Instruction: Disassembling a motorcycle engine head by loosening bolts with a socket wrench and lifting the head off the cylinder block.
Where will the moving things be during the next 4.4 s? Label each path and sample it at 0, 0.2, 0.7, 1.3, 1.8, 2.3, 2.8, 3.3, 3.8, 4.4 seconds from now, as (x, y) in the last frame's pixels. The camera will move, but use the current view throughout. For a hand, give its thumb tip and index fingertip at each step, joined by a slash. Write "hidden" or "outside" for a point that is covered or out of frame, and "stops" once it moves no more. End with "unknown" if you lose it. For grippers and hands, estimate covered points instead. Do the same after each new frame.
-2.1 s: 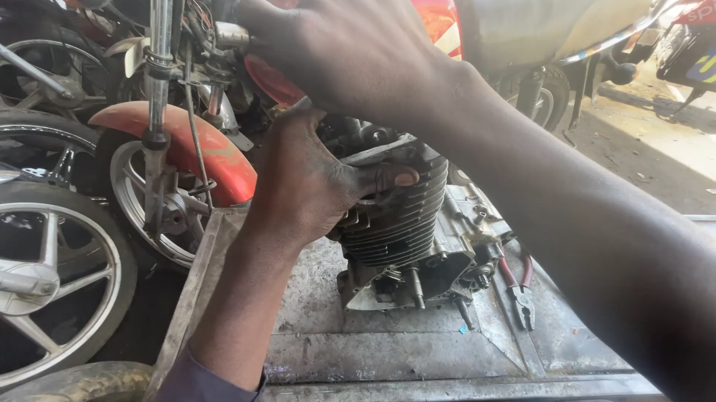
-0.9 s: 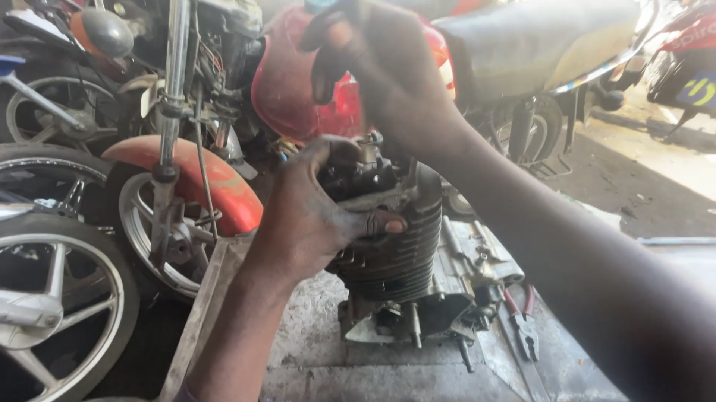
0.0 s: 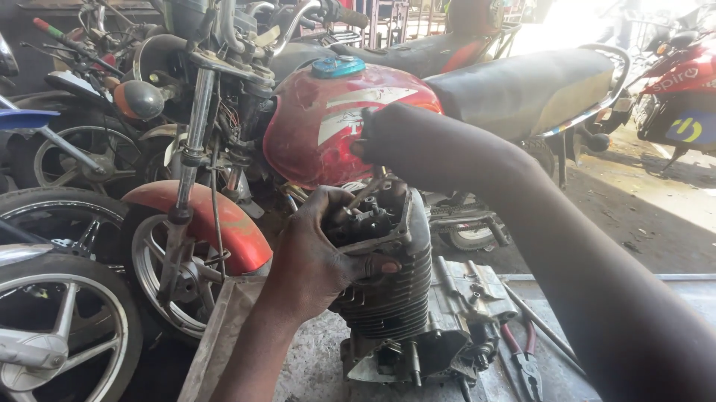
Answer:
Y-shaped metal socket wrench: (386, 165) (381, 167) (376, 187) (356, 150) (350, 150) (341, 162) (332, 159) (317, 173) stops
left hand: (399, 265)/(361, 208) (397, 264)/(360, 206) (396, 264)/(344, 186) (394, 267)/(350, 199) (396, 257)/(332, 169) (363, 203)/(361, 223) (354, 223)/(311, 248) (360, 226)/(327, 261) (358, 224)/(329, 262) (361, 219)/(347, 258)
right hand: (397, 160)/(379, 158) (363, 135)/(384, 156) (349, 161)/(332, 160) (326, 123)/(315, 107) (319, 128)/(305, 131) (302, 143)/(326, 140) (327, 160)/(328, 184) (290, 175)/(323, 183) (301, 162)/(322, 176) (307, 165)/(325, 174)

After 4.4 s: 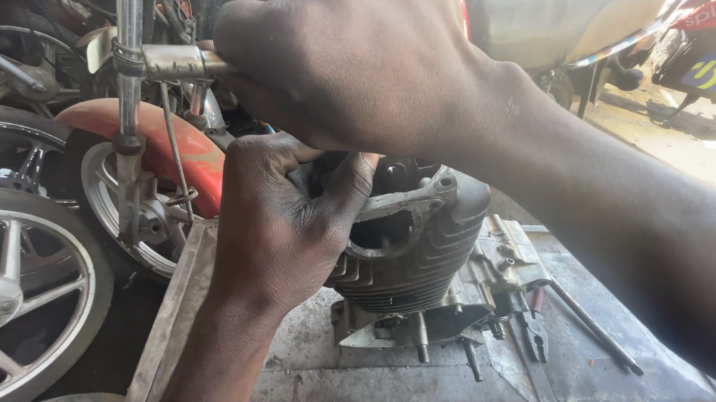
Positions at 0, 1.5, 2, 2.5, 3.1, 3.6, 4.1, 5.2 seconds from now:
Y-shaped metal socket wrench: (308, 65) (327, 22) (306, 42) (314, 46) (316, 61) (319, 44) (379, 39) hidden
left hand: (376, 146)/(352, 208) (376, 139)/(331, 181) (372, 145)/(341, 174) (369, 148)/(315, 188) (390, 129)/(366, 182) (375, 128)/(377, 162) (374, 131)/(346, 174) (377, 139)/(318, 192)
right hand: (287, 52)/(317, 65) (356, 54)/(327, 50) (275, 53)/(307, 52) (305, 52)/(299, 55) (227, 66)/(249, 58) (286, 45)/(277, 61) unknown

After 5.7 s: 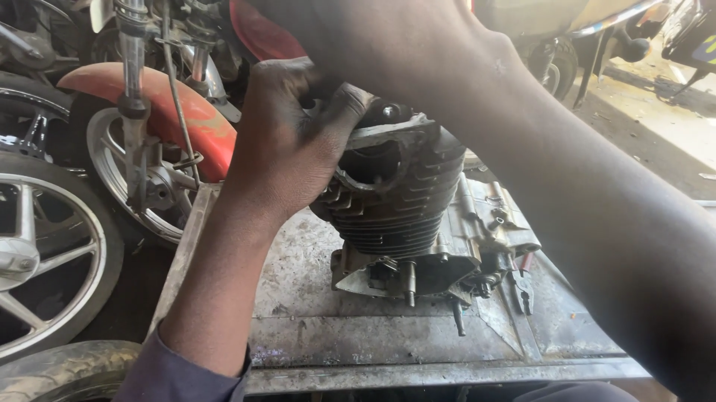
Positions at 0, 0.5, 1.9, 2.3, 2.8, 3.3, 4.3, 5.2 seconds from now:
Y-shaped metal socket wrench: hidden hidden (336, 9) outside outside outside outside (462, 36)
left hand: (364, 84)/(318, 129) (362, 75)/(307, 126) (376, 76)/(332, 138) (366, 84)/(330, 131) (378, 82)/(321, 132) (370, 91)/(380, 128) (382, 67)/(388, 96) (410, 111)/(400, 115)

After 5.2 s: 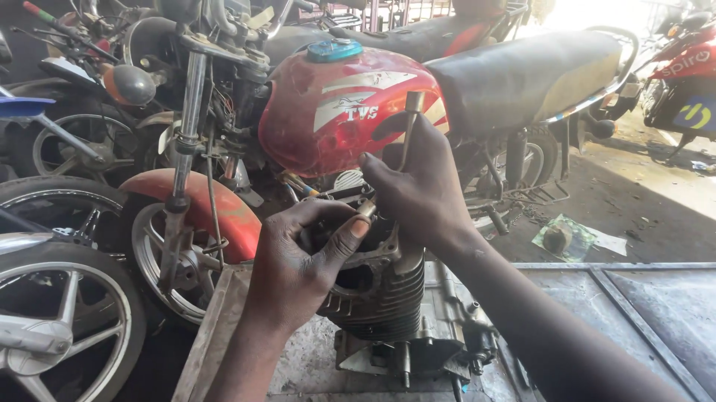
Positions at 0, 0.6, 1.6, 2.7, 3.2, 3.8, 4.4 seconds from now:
Y-shaped metal socket wrench: (401, 170) (392, 168) (328, 156) (347, 157) (353, 165) (349, 176) (356, 169)
left hand: (365, 221)/(364, 220) (374, 220)/(381, 218) (357, 211)/(358, 187) (371, 193)/(386, 201) (374, 197)/(352, 229) (353, 218)/(362, 208) (367, 205)/(388, 202)
right hand: (369, 158)/(371, 145) (361, 162)/(360, 139) (300, 162)/(335, 161) (368, 256)/(363, 195) (376, 252)/(351, 201) (364, 231)/(350, 202) (372, 232)/(352, 195)

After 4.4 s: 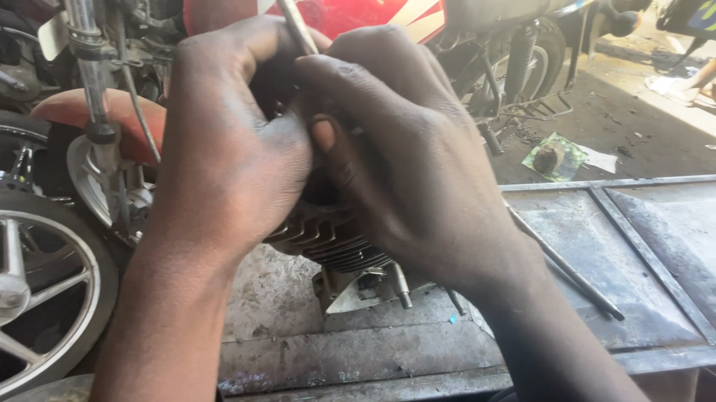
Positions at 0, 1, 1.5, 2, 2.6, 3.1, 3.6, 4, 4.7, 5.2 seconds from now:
Y-shaped metal socket wrench: (289, 11) outside outside outside outside outside (262, 1) outside outside outside
left hand: (324, 96)/(356, 87) (330, 103)/(361, 8) (322, 119)/(365, 74) (318, 122)/(362, 16) (336, 91)/(361, 51) (335, 95)/(342, 45) (291, 123)/(307, 123) (309, 89)/(335, 91) (343, 59)/(345, 101) (351, 49)/(323, 133)
right hand: (318, 126)/(288, 68) (336, 133)/(311, 78) (339, 135)/(298, 67) (323, 137)/(298, 81) (334, 124)/(293, 64) (283, 23)/outside (202, 65)/outside outside/(195, 2) outside outside

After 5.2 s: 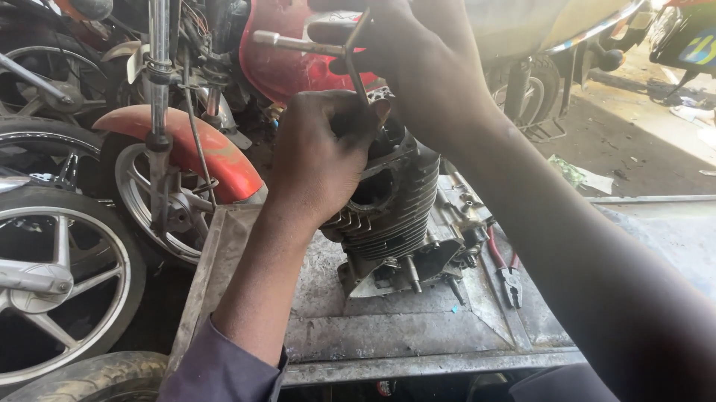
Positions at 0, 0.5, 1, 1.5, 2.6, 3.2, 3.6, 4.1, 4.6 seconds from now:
left hand: (392, 97)/(369, 149) (377, 118)/(367, 151) (396, 95)/(338, 145) (373, 108)/(357, 148) (389, 91)/(334, 138) (372, 106)/(394, 105) (373, 95)/(370, 106) (363, 102)/(366, 127) (365, 73)/(370, 125)
right hand: (372, 22)/(385, 52) (351, 12)/(387, 41) (369, 60)/(369, 72) (333, 17)/(387, 64) (379, 93)/(409, 90) (344, 60)/(356, 108) (328, 61)/(393, 103) (351, 69)/(392, 92) (340, 66)/(361, 115)

